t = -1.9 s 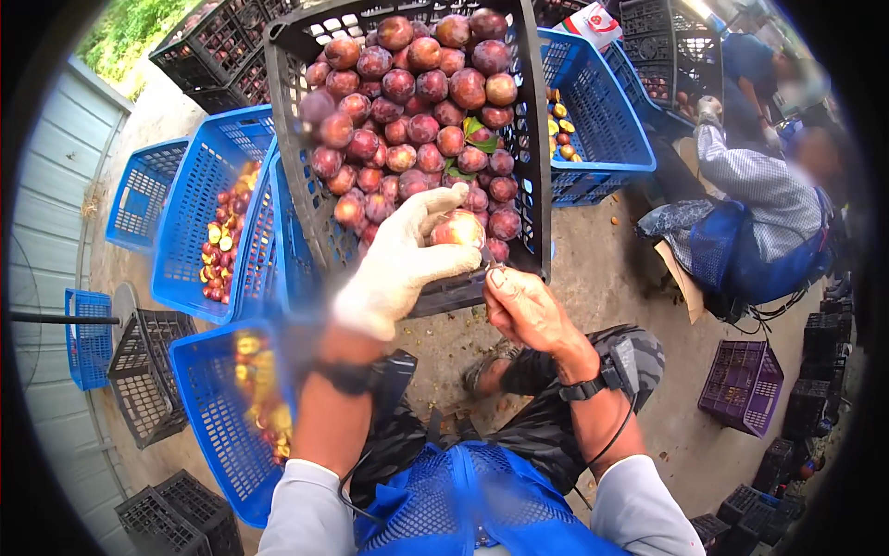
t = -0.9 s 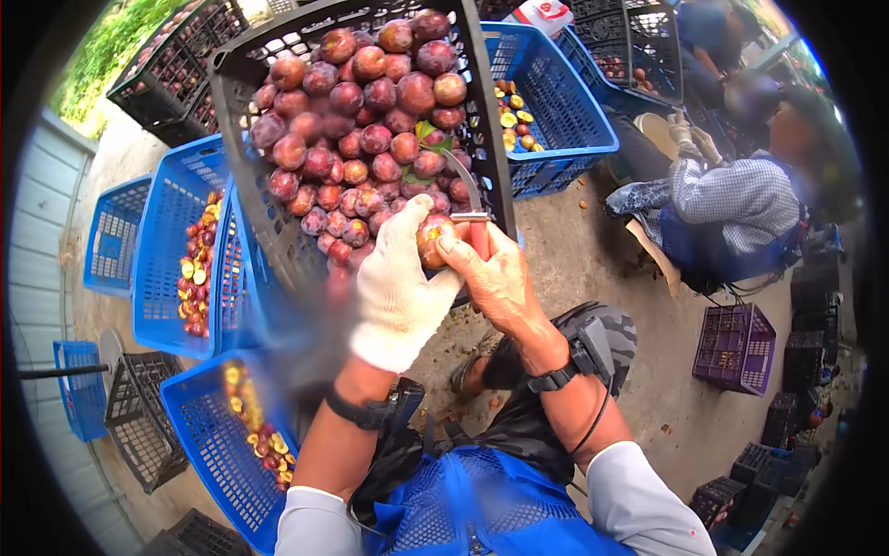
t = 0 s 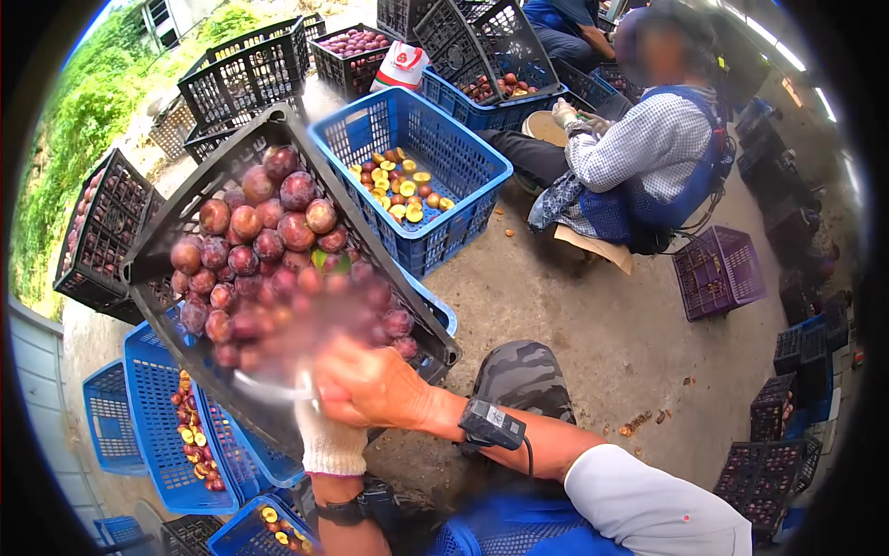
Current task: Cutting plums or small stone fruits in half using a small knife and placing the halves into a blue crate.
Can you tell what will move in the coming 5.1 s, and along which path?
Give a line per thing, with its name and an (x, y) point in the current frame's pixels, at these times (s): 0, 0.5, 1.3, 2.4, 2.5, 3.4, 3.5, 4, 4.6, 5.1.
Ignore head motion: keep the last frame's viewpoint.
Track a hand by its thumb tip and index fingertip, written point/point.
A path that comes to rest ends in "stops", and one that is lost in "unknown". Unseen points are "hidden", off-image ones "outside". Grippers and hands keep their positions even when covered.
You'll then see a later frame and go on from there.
small curved knife with red handle: (297, 391) (293, 340) (368, 273) (296, 331) (301, 334) (360, 318) (347, 322) (292, 270) (356, 304) (315, 341)
red-orange plum: hidden hidden (332, 361) (293, 363) (298, 372) (277, 385) (235, 408) hidden hidden hidden
red plum: hidden hidden hidden hidden hidden hidden hidden (309, 272) (347, 342) (330, 368)
left hand: (303, 375)/(332, 369) (295, 363)/(314, 352) (300, 334)/(339, 325) (266, 359)/(288, 326) (263, 365)/(292, 331) (241, 380)/(269, 357) (217, 396)/(239, 373) (298, 387)/(307, 372) (323, 353)/(354, 321) (298, 360)/(323, 337)
right hand: (325, 401)/(329, 382) (316, 370)/(332, 371) (364, 292)/(350, 319) (299, 382)/(310, 363) (307, 383)/(332, 373) (375, 343)/(410, 339) (369, 339)/(402, 336) (318, 289)/(317, 270) (354, 340)/(356, 332) (334, 383)/(357, 367)

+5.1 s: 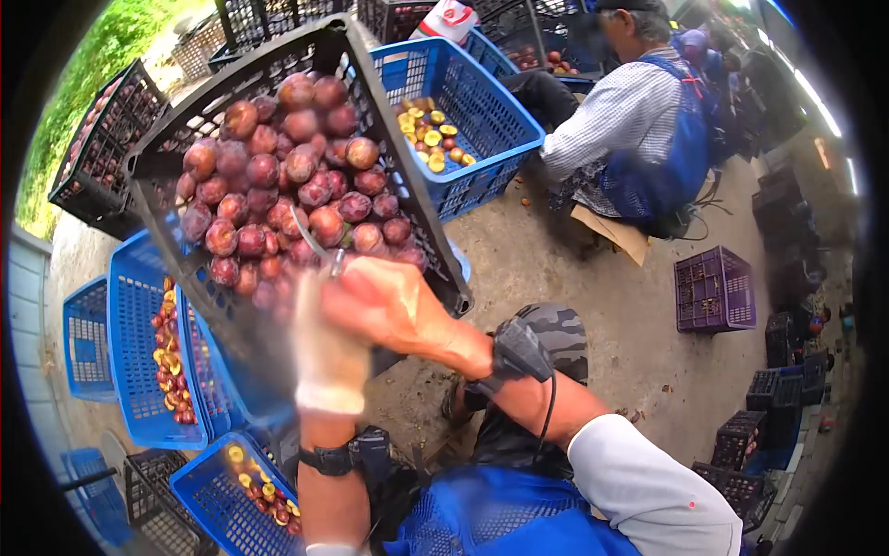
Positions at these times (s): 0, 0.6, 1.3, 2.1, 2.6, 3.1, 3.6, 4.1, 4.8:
small curved knife with red handle: (332, 260) (382, 278) (342, 264) (400, 288) (387, 299) (367, 298) hidden hidden (376, 351)
red plum: (338, 295) (370, 286) (325, 280) (335, 290) (350, 279) (340, 277) (301, 281) (338, 276) (343, 350)
left hand: (306, 280)/(338, 260) (340, 258)/(372, 252) (293, 276)/(316, 252) (303, 263)/(347, 251) (306, 263)/(355, 247) (308, 253)/(316, 241) (273, 280)/(303, 254) (340, 268)/(337, 246) (365, 372)/(361, 310)
right hand: (342, 309)/(370, 297) (398, 302)/(384, 288) (350, 289)/(347, 323) (411, 312)/(409, 321) (399, 322)/(408, 322) (372, 326)/(380, 340) (344, 329)/(344, 332) (370, 302)/(373, 332) (384, 355)/(417, 385)

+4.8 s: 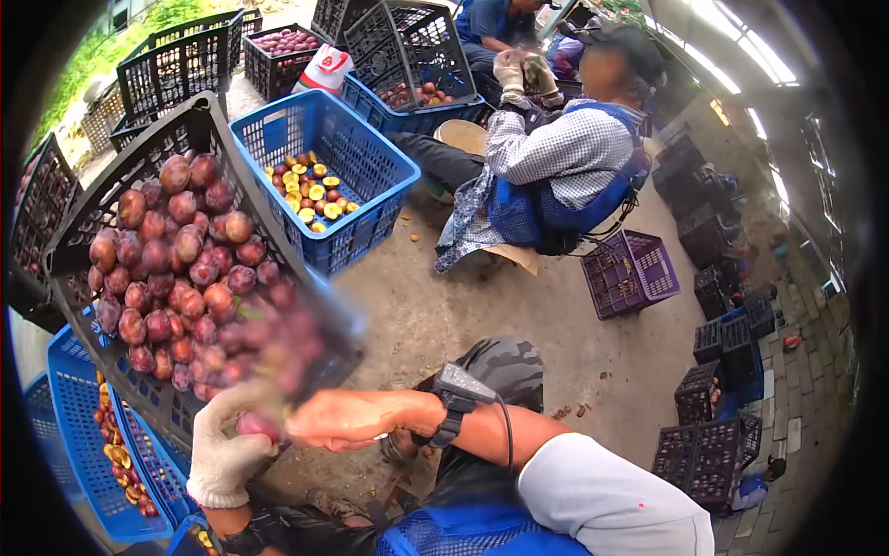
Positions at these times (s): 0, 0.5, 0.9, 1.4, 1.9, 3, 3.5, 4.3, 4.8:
small curved knife with red handle: (288, 421) (246, 413) (366, 243) (312, 312) (223, 374) (249, 322) (277, 363) (209, 268) (258, 355)
red plum: (258, 427) (224, 411) (254, 365) (298, 351) (238, 393) hidden (92, 422) hidden hidden
red plum: hidden hidden hidden hidden hidden hidden hidden (213, 301) (235, 388)
left hand: (281, 444)/(266, 385) (215, 412)/(222, 364) (246, 353)/(247, 331) (260, 345)/(285, 334) (212, 370)/(237, 360) (224, 364)/(240, 360) (70, 434)/(83, 415) (196, 395)/(210, 363) (202, 371)/(234, 360)
right hand: (295, 425)/(335, 445) (263, 422)/(284, 434) (347, 281)/(357, 291) (304, 374)/(296, 332) (241, 402)/(261, 388) (242, 356)/(264, 363) (280, 380)/(293, 409) (205, 314)/(221, 297) (269, 378)/(290, 380)

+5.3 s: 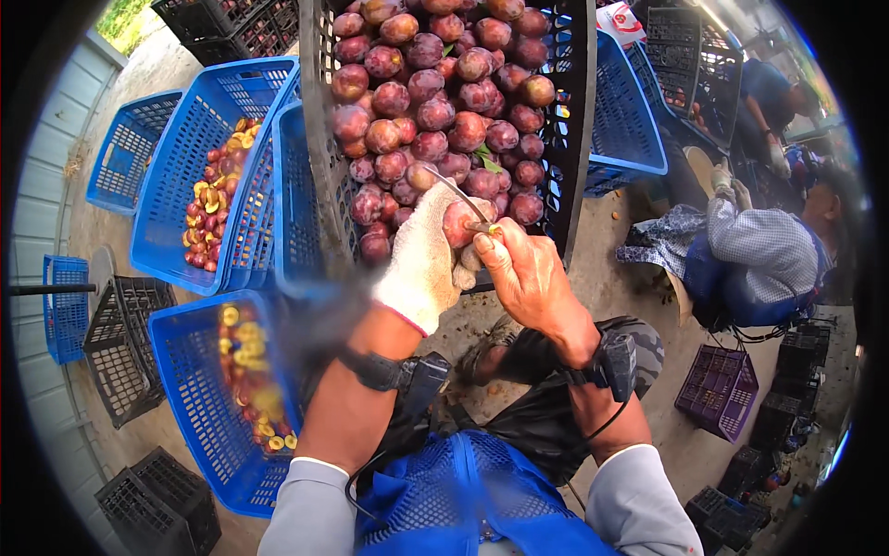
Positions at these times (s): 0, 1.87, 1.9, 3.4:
small curved knife with red handle: (483, 224) (451, 227) (450, 225) (488, 280)
red plum: (465, 224) (437, 205) (435, 205) (463, 263)
left hand: (449, 183)/(478, 210) (415, 168)/(446, 175) (413, 166)/(440, 171) (478, 292)/(489, 246)
right hand: (485, 251)/(491, 247) (453, 254)/(452, 261) (451, 254)/(451, 263) (496, 295)/(507, 332)

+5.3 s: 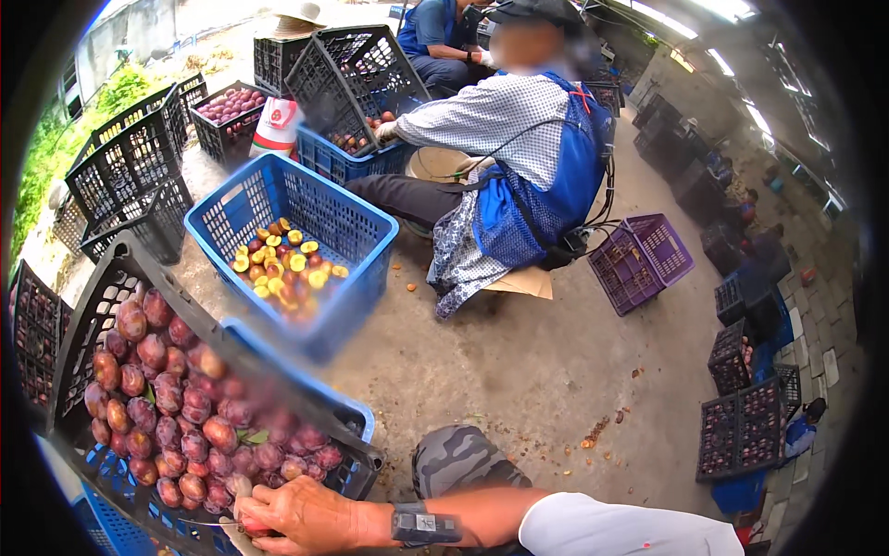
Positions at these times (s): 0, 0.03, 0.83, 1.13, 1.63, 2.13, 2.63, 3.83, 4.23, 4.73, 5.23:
small curved knife with red handle: (231, 525) (231, 522) (237, 522) (231, 533) (232, 488) (275, 448) (295, 424) (211, 441) (254, 474) (274, 499) (264, 506)
red plum: (253, 520) (254, 517) (259, 528) (258, 533) (254, 508) (285, 488) (250, 506) hidden hidden hidden hidden
purple-red plum: hidden hidden hidden hidden hidden hidden hidden (227, 479) (255, 509) (270, 504) (265, 506)
left hand: (195, 498)/(215, 462) (193, 498)/(215, 461) (200, 495)/(237, 492) (199, 511)/(223, 484) (211, 486)/(242, 477) (249, 490)/(265, 472) (222, 502)/(247, 488) (227, 508)/(254, 477) (230, 503)/(246, 489) (237, 495)/(253, 483) (234, 492)/(251, 478)
right hand: (254, 544)/(241, 516) (252, 545)/(240, 517) (225, 540)/(241, 520) (234, 544)/(251, 523) (244, 523)/(260, 519) (287, 477)/(291, 471) (307, 443)/(320, 452) (233, 489)/(232, 470) (271, 496)/(278, 480) (288, 509)/(298, 498) (287, 523)/(299, 514)

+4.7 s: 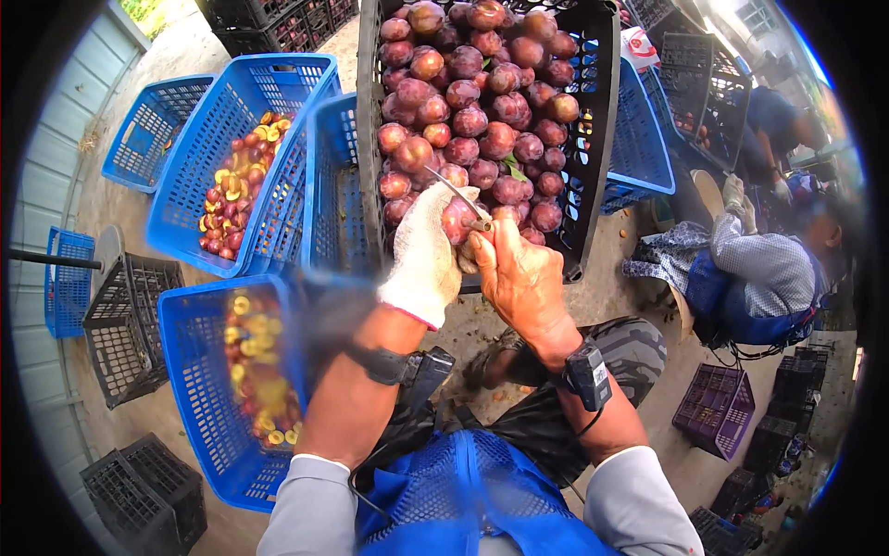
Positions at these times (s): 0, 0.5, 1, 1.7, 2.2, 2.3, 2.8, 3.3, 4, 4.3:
small curved knife with red handle: (481, 220) (475, 213) (505, 236) (479, 239) (461, 240) (468, 247) (486, 231) (486, 268) (488, 292) (593, 209)
purple-red plum: (463, 220) (457, 216) (444, 214) (439, 220) (435, 225) (435, 232) (463, 200) (465, 250) (453, 288) (481, 234)
left hand: (448, 185)/(472, 194) (453, 180)/(479, 189) (424, 175)/(468, 186) (455, 173)/(465, 171) (427, 211)/(445, 192) (427, 214)/(445, 195) (478, 202)/(480, 183) (479, 288)/(485, 238) (461, 318)/(474, 263) (499, 262)/(489, 216)
right hand: (482, 237)/(498, 240) (479, 242)/(485, 249) (507, 254)/(509, 262) (474, 260)/(467, 263) (473, 255)/(464, 280) (479, 256)/(472, 286) (489, 247)/(480, 269) (497, 295)/(494, 311) (498, 307)/(512, 318) (579, 230)/(566, 245)

